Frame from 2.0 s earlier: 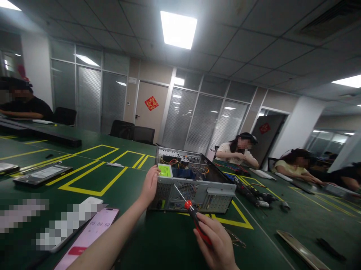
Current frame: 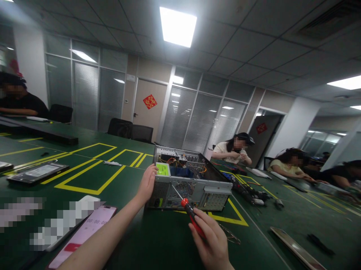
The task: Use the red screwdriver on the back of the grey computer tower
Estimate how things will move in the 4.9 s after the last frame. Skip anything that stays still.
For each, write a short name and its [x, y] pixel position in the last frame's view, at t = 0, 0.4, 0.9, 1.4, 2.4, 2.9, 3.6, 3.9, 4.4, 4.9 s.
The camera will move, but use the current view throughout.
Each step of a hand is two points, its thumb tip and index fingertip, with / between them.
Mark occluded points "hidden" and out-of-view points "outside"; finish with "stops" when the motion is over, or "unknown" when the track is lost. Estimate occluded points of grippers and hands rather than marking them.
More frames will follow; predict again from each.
red and black screwdriver: [187, 207] [178, 212] [188, 205] [183, 209] [183, 211] [182, 211] [181, 211] [171, 213] [169, 211] [165, 204]
right hand: [195, 226]/[193, 216] [178, 240]/[176, 236] [195, 221]/[197, 208] [191, 231]/[187, 214] [186, 233]/[183, 213] [185, 234]/[184, 215] [187, 235]/[182, 223] [179, 238]/[172, 228] [176, 235]/[169, 223] [167, 226]/[165, 210]

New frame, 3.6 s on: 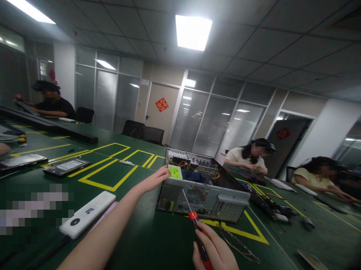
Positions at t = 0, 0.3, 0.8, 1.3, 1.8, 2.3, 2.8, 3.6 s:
red and black screwdriver: [194, 218] [184, 220] [181, 217] [178, 209] [177, 210] [176, 209] [175, 209] [178, 209]
right hand: [200, 245]/[195, 232] [191, 248]/[184, 235] [188, 243]/[181, 230] [180, 233]/[177, 216] [177, 232]/[176, 214] [181, 231]/[175, 214] [181, 233]/[173, 213] [182, 228]/[177, 210]

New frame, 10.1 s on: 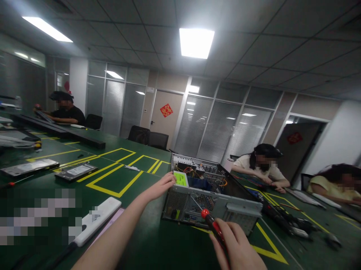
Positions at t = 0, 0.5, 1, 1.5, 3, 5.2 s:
red and black screwdriver: hidden [207, 220] [205, 221] [198, 226] [200, 223] hidden

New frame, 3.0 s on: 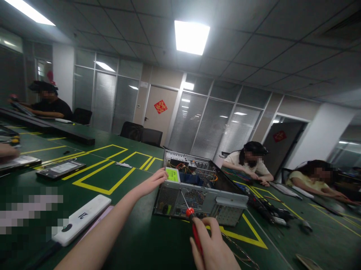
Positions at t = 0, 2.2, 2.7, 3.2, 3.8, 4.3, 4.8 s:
red and black screwdriver: [191, 215] hidden hidden [172, 217] [171, 218] stops

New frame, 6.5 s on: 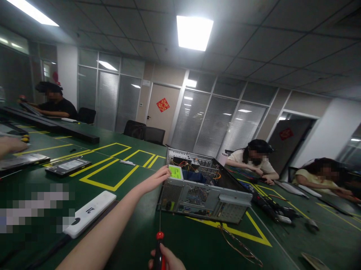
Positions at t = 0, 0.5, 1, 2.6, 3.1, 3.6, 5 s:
red and black screwdriver: [160, 238] [158, 239] [171, 229] hidden hidden [158, 240] hidden
left hand: [171, 175]/[170, 179] [170, 175]/[170, 179] [170, 176]/[169, 180] [170, 175]/[170, 179] [170, 175]/[170, 180] [168, 172]/[170, 179] [165, 168]/[167, 173]
right hand: [153, 236]/[153, 255] [152, 236]/[150, 255] [169, 228]/[163, 240] unknown

